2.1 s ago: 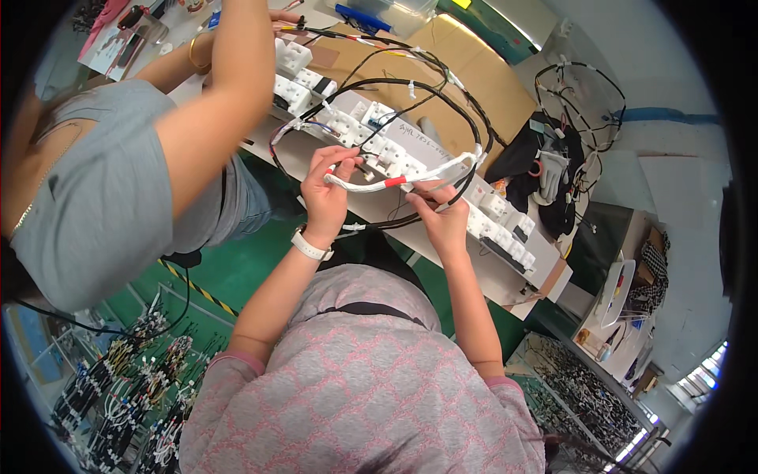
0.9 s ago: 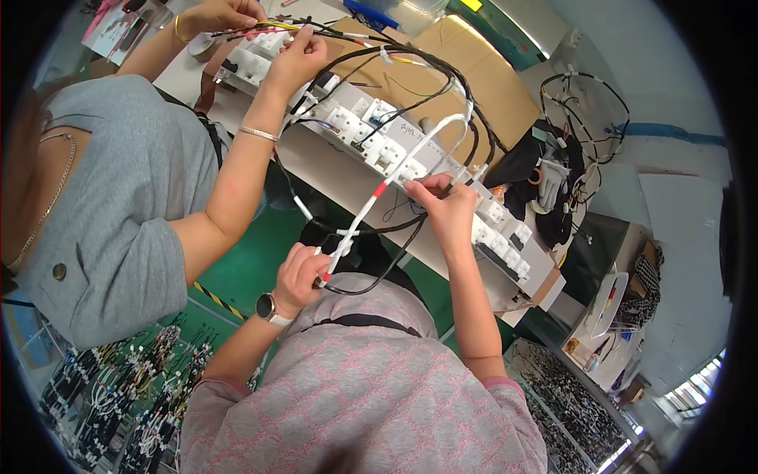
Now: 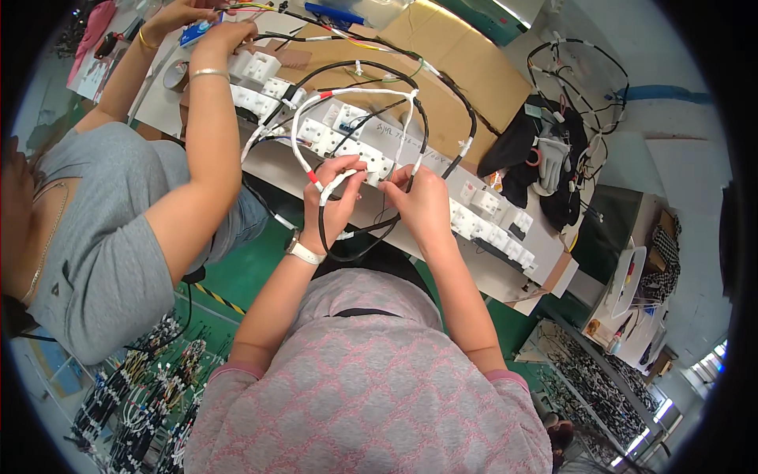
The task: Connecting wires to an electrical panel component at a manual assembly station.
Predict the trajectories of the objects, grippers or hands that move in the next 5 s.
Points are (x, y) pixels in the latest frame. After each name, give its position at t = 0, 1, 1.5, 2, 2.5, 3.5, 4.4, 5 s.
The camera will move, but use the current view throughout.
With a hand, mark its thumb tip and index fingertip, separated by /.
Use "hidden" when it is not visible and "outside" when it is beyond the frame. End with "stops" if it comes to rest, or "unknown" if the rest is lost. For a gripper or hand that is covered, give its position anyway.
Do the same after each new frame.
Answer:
black wire harness with white and red tape: (379, 92) (388, 76) (407, 105) (443, 132) (432, 125) (422, 122) stops
left hand: (361, 177)/(355, 158) (356, 174)/(354, 148) (324, 222)/(324, 196) (411, 280)/(418, 258) (411, 285)/(430, 277) (411, 221)/(433, 221) (412, 230)/(431, 229) (405, 225)/(429, 223)
right hand: (388, 184)/(396, 185) (387, 185)/(421, 153) (384, 279)/(383, 270) (391, 300)/(397, 287) (425, 293)/(429, 281) (448, 243)/(450, 237) (449, 228)/(453, 225) (446, 232)/(454, 229)

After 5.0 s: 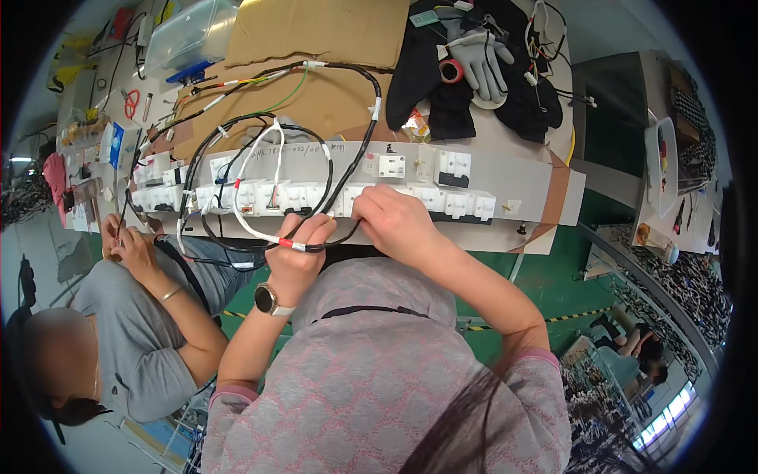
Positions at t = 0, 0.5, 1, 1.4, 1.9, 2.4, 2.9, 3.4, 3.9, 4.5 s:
black wire harness with white and red tape: (275, 126) (280, 131) (276, 125) (283, 127) (284, 127) (285, 128) (279, 130) (284, 131) (248, 164) (279, 153)
left hand: (317, 234)/(333, 224) (319, 214)/(325, 209) (324, 221)/(325, 210) (304, 223)/(318, 211) (317, 223)/(323, 213) (324, 213)/(325, 207) (293, 244)/(281, 248) (271, 234)/(268, 234) (302, 291)/(321, 294) (423, 246)/(426, 257)
right hand: (364, 220)/(364, 217) (368, 217)/(365, 212) (367, 217)/(365, 214) (366, 218)/(365, 214) (367, 218)/(366, 215) (367, 214)/(366, 212) (374, 211)/(371, 205) (380, 205)/(386, 192) (354, 319)/(357, 309) (431, 282)/(423, 270)

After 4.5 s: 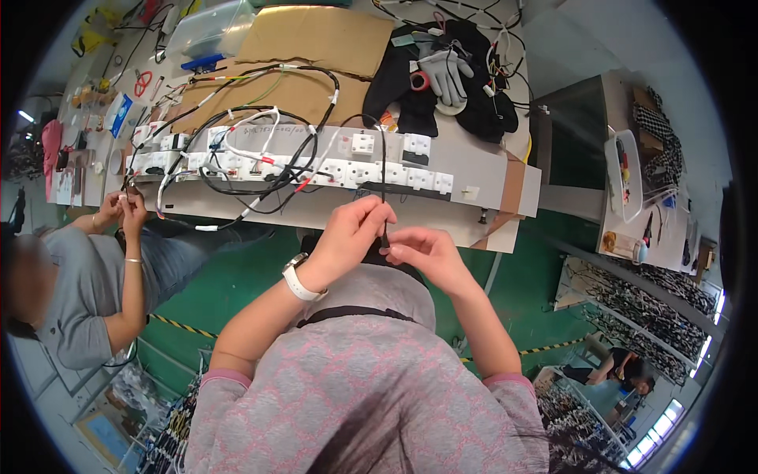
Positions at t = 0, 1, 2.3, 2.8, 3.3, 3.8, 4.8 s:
black wire harness with white and red tape: (272, 116) (273, 109) (274, 111) (273, 117) (267, 113) (262, 118) (249, 144)
left hand: (386, 207)/(390, 222) (367, 155)/(370, 147) (352, 142)/(360, 139) (359, 137)/(364, 136) (368, 139)/(374, 137) (366, 155)/(373, 141) (358, 262)/(357, 261)
right hand: (394, 249)/(386, 239) (395, 164)/(400, 158) (382, 150)/(384, 145) (377, 151)/(381, 145) (373, 146)/(376, 142) (378, 145)/(380, 142) (340, 128)/(344, 123)

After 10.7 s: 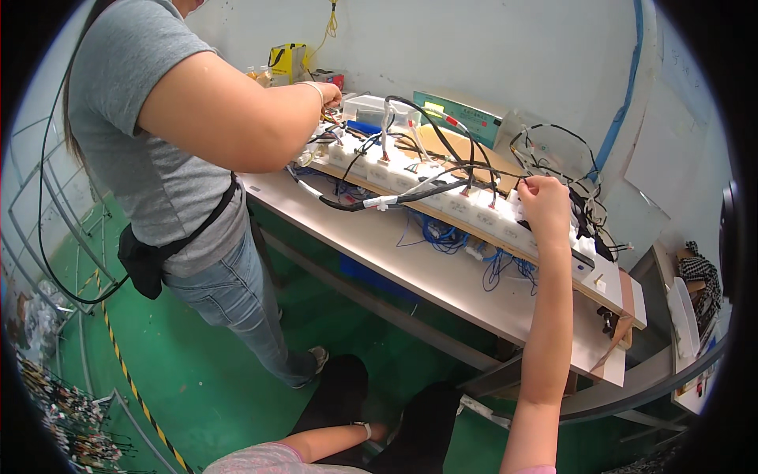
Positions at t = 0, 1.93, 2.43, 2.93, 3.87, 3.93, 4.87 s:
black wire harness with white and red tape: (417, 156) (434, 183) (434, 183) (439, 154) (502, 245) (501, 249) (625, 89)
left hand: (383, 435)/(382, 433) (371, 444)/(372, 443) (407, 351)/(409, 354) (405, 180)/(385, 144) (363, 168)/(348, 142) (369, 170)/(357, 153) unknown
right hand: (528, 185)/(530, 185) (628, 299)/(638, 287) (605, 263)/(611, 269) (487, 145)/(494, 135) (647, 329)/(646, 298) (647, 334)/(645, 304) (625, 312)/(620, 323)

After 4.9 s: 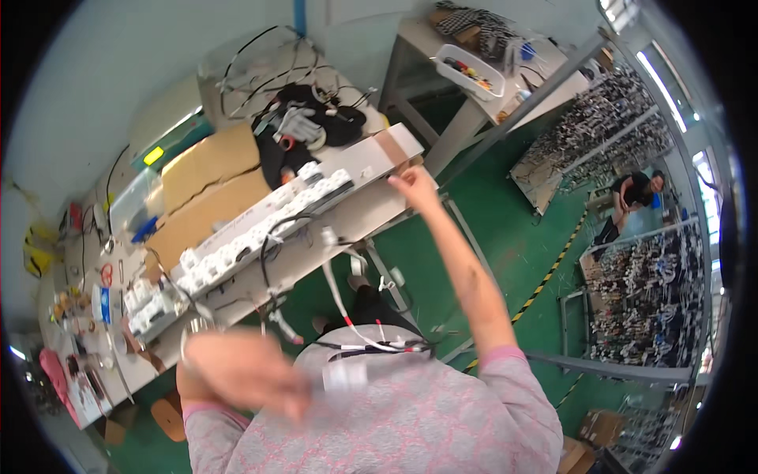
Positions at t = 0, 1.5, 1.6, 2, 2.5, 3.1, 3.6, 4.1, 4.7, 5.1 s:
black wire harness with white and red tape: (320, 278) (577, 235) (575, 223) hidden hidden hidden hidden hidden hidden hidden
black wire harness with white and red tape: hidden hidden hidden hidden outside (197, 360) (136, 191) (148, 221) (152, 236) (135, 249)
left hand: (298, 401)/(311, 391) (468, 139)/(469, 122) (446, 163)/(456, 147) unknown
right hand: (389, 177)/(392, 178) (707, 244)/(703, 235) (603, 241)/(591, 237) (313, 250)/(306, 248) (344, 436)/outside (235, 333)/(228, 333) (194, 249)/(196, 262) (193, 296)/(185, 291) (196, 292)/(194, 280) (199, 293)/(189, 269)

